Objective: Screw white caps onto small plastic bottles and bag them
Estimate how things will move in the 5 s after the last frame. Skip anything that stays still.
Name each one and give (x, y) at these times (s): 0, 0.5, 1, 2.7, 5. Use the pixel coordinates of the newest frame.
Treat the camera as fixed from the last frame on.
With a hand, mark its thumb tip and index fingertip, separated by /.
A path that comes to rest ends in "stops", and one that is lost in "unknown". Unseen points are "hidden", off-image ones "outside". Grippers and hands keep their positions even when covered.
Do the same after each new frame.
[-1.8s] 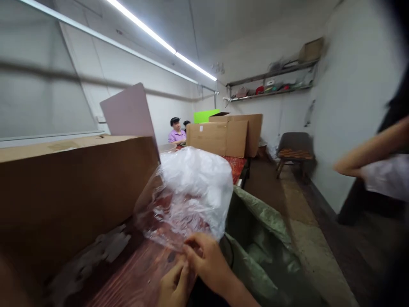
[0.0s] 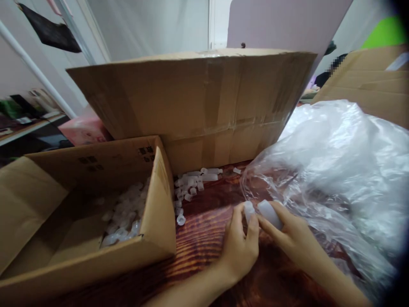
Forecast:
small translucent plastic bottle: (270, 214) (270, 232) (260, 240) (250, 209) hidden
small translucent plastic bottle: (249, 212) (250, 219) (242, 221) (235, 212) hidden
small translucent plastic bottle: (211, 174) (211, 174) (211, 174) (227, 198) hidden
left hand: (254, 216)/(254, 208) (259, 219)/(258, 205) (249, 208)/(254, 228) (229, 195)/(233, 198) unknown
right hand: (258, 216)/(263, 214) (260, 241)/(260, 232) (243, 180)/(244, 183) (239, 219)/(239, 199) unknown

